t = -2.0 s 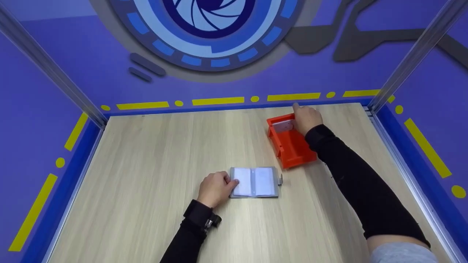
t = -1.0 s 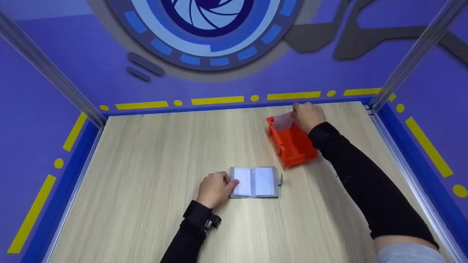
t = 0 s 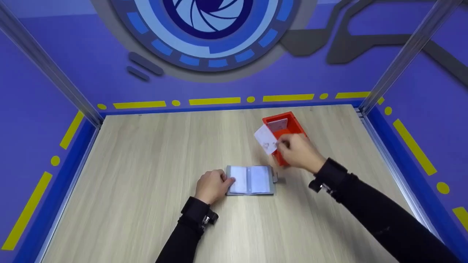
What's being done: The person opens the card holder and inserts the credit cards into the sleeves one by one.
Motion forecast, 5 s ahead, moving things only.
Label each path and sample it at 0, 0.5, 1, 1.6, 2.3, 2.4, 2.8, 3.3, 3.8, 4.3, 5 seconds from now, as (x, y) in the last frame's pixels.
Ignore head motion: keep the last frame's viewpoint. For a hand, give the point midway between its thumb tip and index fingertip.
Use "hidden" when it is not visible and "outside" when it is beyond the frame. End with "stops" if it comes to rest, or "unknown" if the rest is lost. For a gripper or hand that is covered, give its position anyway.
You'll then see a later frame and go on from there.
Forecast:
pale pink credit card: (266, 139) (255, 170) (253, 174) (247, 176) (242, 178) stops
right hand: (279, 149) (268, 178) (264, 185) (259, 187) (255, 189) (255, 189) (253, 190) (250, 191) (262, 172) (266, 173) (268, 171)

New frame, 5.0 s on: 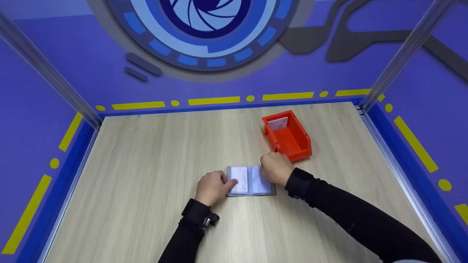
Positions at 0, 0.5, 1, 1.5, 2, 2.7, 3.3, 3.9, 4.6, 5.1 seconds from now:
right hand: (268, 170) (262, 171) (254, 167) (245, 166) (239, 169) (237, 171) (247, 145) (293, 121) (289, 119) (290, 118)

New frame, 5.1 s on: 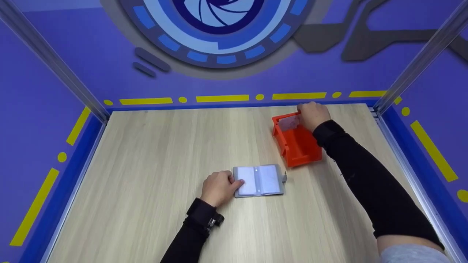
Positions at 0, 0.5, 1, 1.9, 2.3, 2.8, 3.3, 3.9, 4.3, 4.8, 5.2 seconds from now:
pale pink credit card: (289, 123) (290, 120) (292, 116) (267, 169) (266, 176) (265, 176) (262, 178) (261, 181) (260, 183) (256, 185) (251, 186)
right hand: (301, 119) (303, 116) (306, 120) (280, 173) (279, 181) (280, 182) (276, 186) (276, 189) (274, 190) (268, 192) (265, 192)

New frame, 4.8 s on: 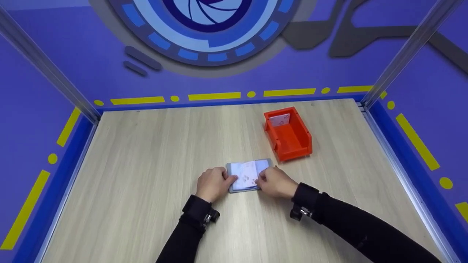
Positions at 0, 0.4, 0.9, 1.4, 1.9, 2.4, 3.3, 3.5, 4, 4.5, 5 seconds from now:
gray card holder: (250, 175) (250, 176) (250, 176) (250, 175) (251, 176) (251, 176) (265, 176) (264, 175) (252, 178) stops
pale pink credit card: (248, 175) (241, 174) (234, 172) (229, 171) (245, 177) (245, 177) (245, 177) (245, 177) (245, 177) hidden hidden
right hand: (261, 186) (259, 187) (257, 186) (254, 187) (257, 181) (277, 168) (293, 167) (286, 164) (262, 167) (246, 174) (254, 182)

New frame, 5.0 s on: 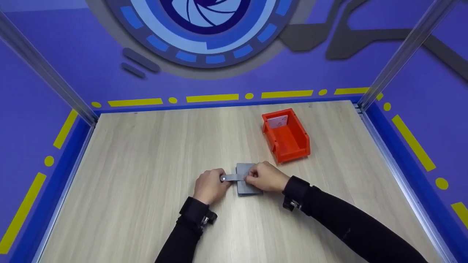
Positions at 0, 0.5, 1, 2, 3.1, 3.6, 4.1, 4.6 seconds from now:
left hand: (230, 184) (231, 185) (236, 180) (237, 181) (233, 179) (238, 180) stops
right hand: (253, 183) (252, 184) (252, 184) (253, 167) (246, 180) (264, 176) (264, 185) (263, 189)

